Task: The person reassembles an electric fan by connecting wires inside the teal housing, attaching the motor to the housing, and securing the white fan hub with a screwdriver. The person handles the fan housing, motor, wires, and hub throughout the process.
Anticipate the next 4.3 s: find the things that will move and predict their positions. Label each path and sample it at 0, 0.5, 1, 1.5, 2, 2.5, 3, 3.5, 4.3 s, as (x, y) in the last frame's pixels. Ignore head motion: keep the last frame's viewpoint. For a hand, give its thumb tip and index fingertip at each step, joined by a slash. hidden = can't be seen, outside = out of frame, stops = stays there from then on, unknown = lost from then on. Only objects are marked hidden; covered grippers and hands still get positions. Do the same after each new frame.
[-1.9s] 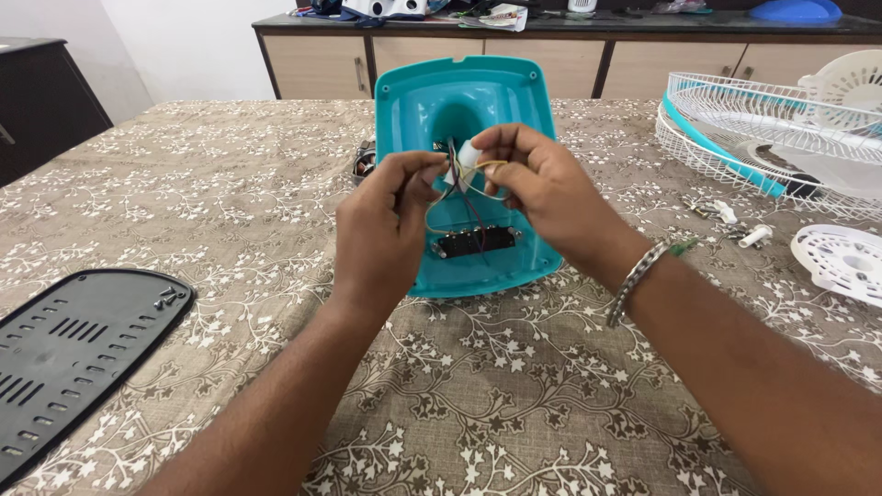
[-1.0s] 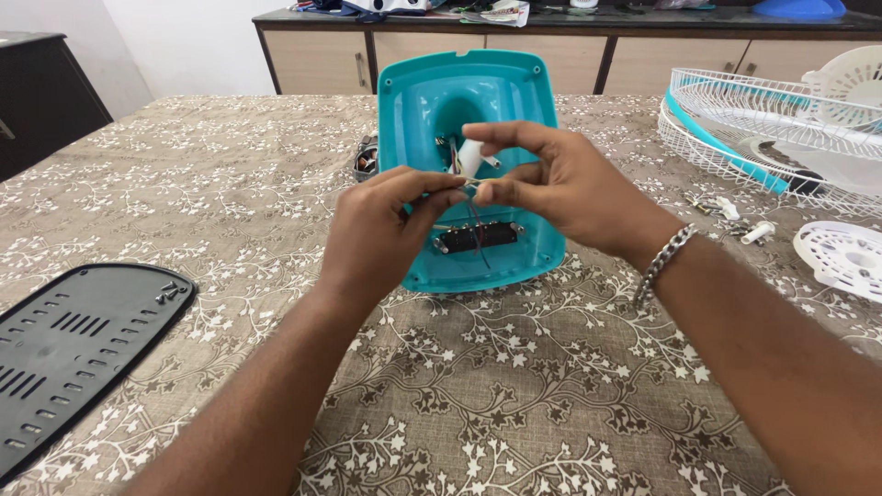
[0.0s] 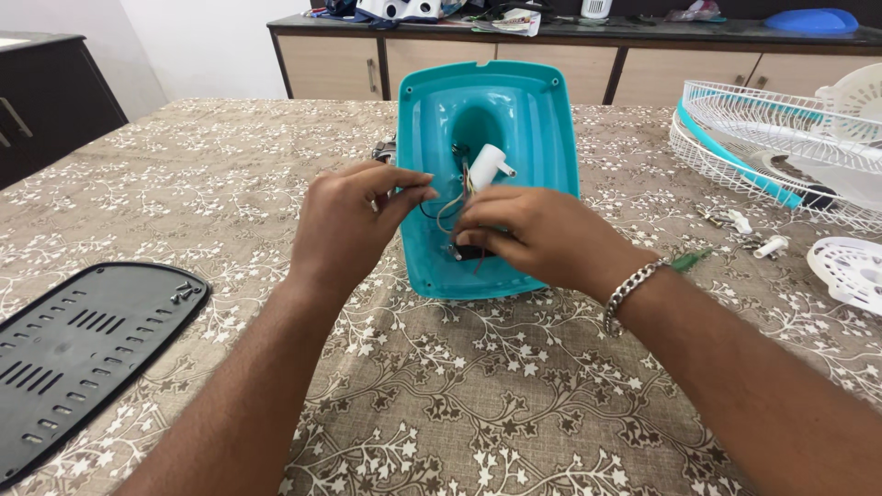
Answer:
left hand: (430, 195)/(425, 178) (436, 210)/(422, 204) (438, 197)/(425, 188) (427, 219)/(435, 192) (433, 220)/(427, 208) (431, 197)/(427, 183) (432, 185)/(439, 172) (439, 189)/(442, 181) (460, 203)/(473, 196)
right hand: (474, 244)/(464, 238) (490, 228)/(500, 210) (463, 207)/(477, 191) (466, 208)/(477, 210) (454, 220)/(478, 216) (528, 189)/(505, 168) (500, 245)/(472, 233) (497, 233)/(477, 218) (497, 197)/(489, 186)

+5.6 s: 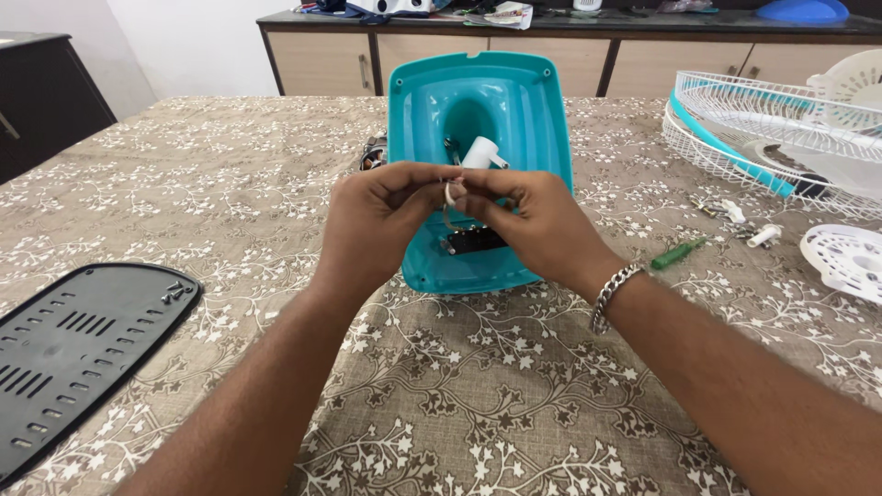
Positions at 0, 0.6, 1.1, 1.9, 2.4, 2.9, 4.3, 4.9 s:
bundle of thin coloured wires: (453, 190) (469, 182) (453, 185) (471, 195) (470, 192) (461, 186) (450, 198) (452, 196)
left hand: (442, 190)/(454, 174) (455, 177)/(460, 170) (461, 178)/(424, 147) (453, 205)/(475, 190) (466, 202)/(456, 164) (456, 185)/(436, 160) (395, 171)/(375, 119) (437, 159)/(431, 134)
right hand: (461, 201)/(448, 182) (484, 167)/(469, 154) (474, 186)/(459, 177) (486, 179)/(472, 182) (485, 182)/(472, 179) (484, 190)/(475, 181) (490, 208)/(495, 207) (487, 221)/(477, 186)

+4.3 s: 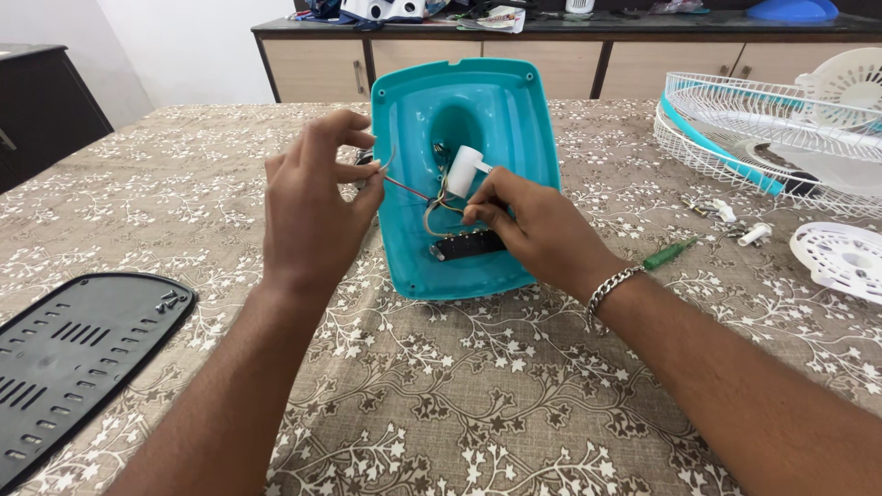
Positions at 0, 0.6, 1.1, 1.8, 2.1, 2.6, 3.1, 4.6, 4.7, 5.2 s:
left hand: (382, 175)/(360, 125) (423, 163)/(416, 138) (423, 187)/(416, 149) (384, 160)/(394, 151) (372, 155)/(381, 149) (441, 202)/(426, 165) (438, 199)/(440, 192) (449, 217)/(446, 173) (445, 217)/(444, 177) (443, 198)/(419, 173)
right hand: (479, 211)/(484, 209) (476, 224)/(465, 189) (467, 206)/(457, 183) (453, 217)/(449, 205) (452, 216)/(451, 206) (468, 188)/(464, 175) (463, 207)/(455, 193) (465, 214)/(458, 197) (465, 213)/(456, 190) (466, 214)/(473, 199)

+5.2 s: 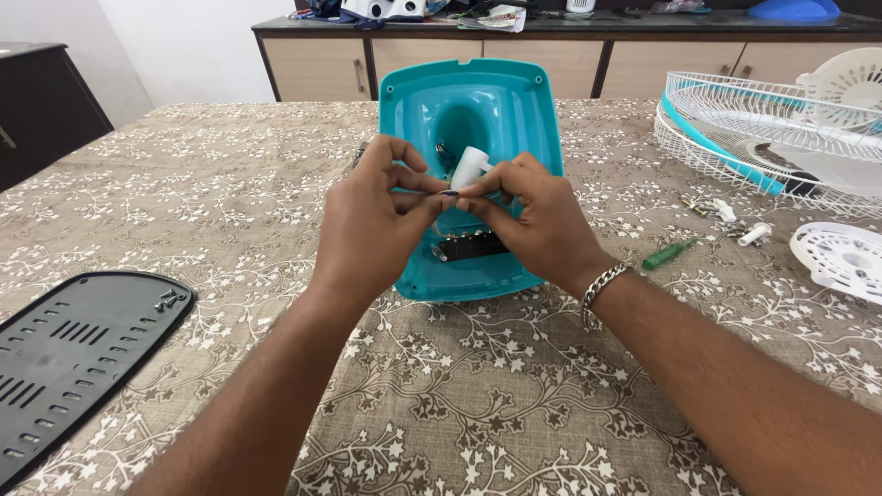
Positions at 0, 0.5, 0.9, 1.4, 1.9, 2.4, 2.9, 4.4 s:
bundle of thin coloured wires: (449, 194) (449, 199) (451, 199) (440, 200) (442, 197) (434, 196) (435, 197) (427, 191)
left hand: (442, 197)/(418, 171) (433, 186)/(399, 142) (437, 186)/(404, 142) (426, 196)/(387, 117) (415, 195)/(407, 149) (368, 182)/(399, 127) (382, 200)/(393, 209) (395, 192)/(402, 194)
right hand: (465, 212)/(473, 197) (466, 210)/(470, 195) (470, 205)/(469, 193) (469, 212)/(466, 201) (472, 206)/(471, 198) (477, 215)/(483, 209) (486, 203)/(483, 197) (458, 211)/(473, 208)

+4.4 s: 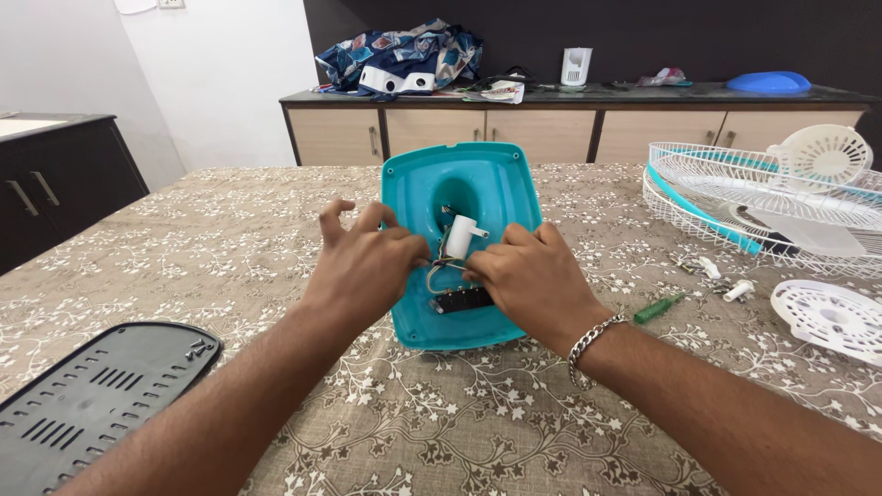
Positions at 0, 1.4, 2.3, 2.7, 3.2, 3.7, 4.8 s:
teal fan base housing: (462, 245) (506, 237) (534, 218) (540, 204) (528, 208) (538, 208) (539, 216)
metal fan motor with white bracket: (390, 227) (390, 227) (392, 241) (380, 244) (362, 259) (370, 266) (370, 266)
bundle of thin coloured wires: (442, 262) (480, 257) hidden hidden hidden hidden hidden
left hand: (414, 262)/(420, 263) (470, 283)/(445, 244) (410, 226)/(360, 230) (392, 224)/(367, 223) (372, 272)/(343, 216) (415, 263)/(403, 212) (414, 221)/(408, 215)
right hand: (470, 280)/(483, 277) (505, 260)/(528, 226) (527, 236)/(553, 196) (560, 237)/(566, 198) (552, 250)/(552, 211) (567, 256)/(566, 218) (570, 262)/(568, 223)

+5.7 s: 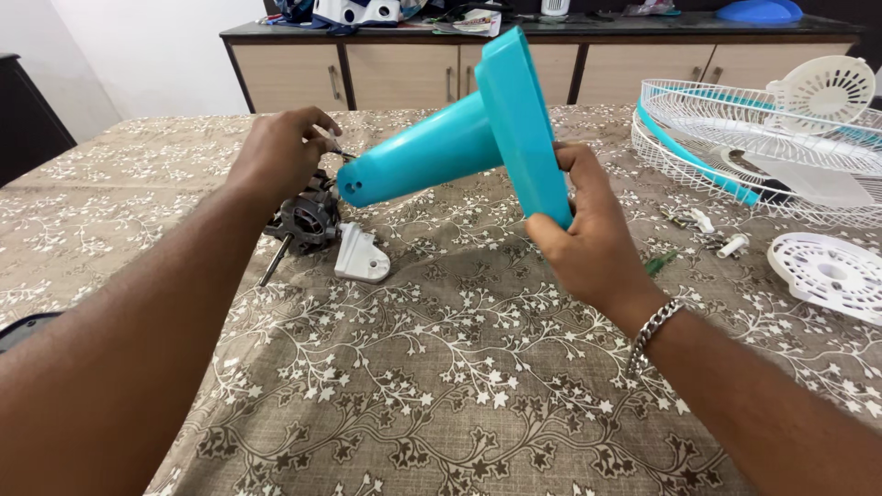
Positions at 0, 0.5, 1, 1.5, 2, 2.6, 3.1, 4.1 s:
teal fan base housing: (502, 138) (485, 144) (493, 143) (491, 145) (489, 140) (481, 142) (495, 136) (485, 135)
metal fan motor with white bracket: (307, 219) (307, 219) (306, 217) (300, 242) (324, 254) (314, 250) (342, 250) (378, 254)
left hand: (329, 140)/(335, 134) (298, 159)/(283, 129) (331, 207)/(309, 212) (331, 225)/(296, 241) (354, 250)/(320, 227) (333, 249)/(326, 212) (363, 256)/(321, 224) (408, 261)/(350, 225)
right hand: (539, 220)/(539, 167) (518, 196)/(519, 152) (523, 131)/(511, 91) (532, 106)/(503, 61) (457, 176)/(465, 133) (425, 288)/(438, 207) (456, 262)/(460, 207) (483, 238)/(472, 236)

